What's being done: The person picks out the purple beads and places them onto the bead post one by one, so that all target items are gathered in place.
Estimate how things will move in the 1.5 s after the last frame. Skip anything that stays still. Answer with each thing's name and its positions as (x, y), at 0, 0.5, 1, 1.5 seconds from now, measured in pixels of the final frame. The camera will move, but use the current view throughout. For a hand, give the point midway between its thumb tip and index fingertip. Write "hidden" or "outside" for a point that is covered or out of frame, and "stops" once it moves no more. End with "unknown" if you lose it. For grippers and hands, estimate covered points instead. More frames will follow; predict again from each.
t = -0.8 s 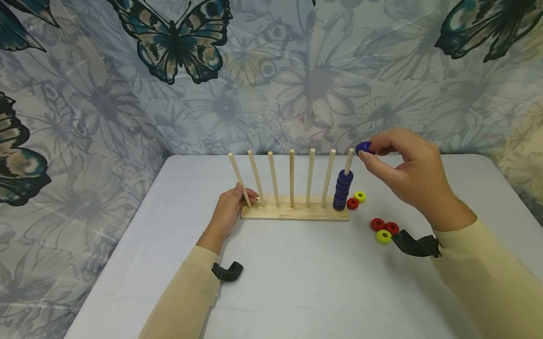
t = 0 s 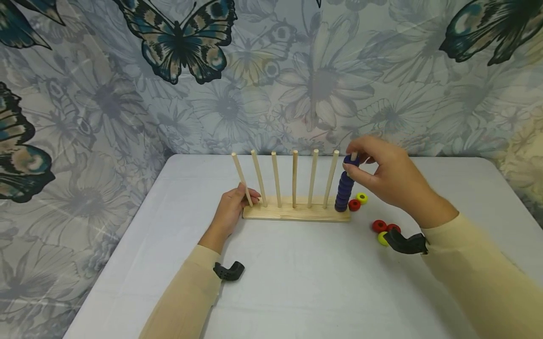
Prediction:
purple bead: (351, 162) (350, 169) stops

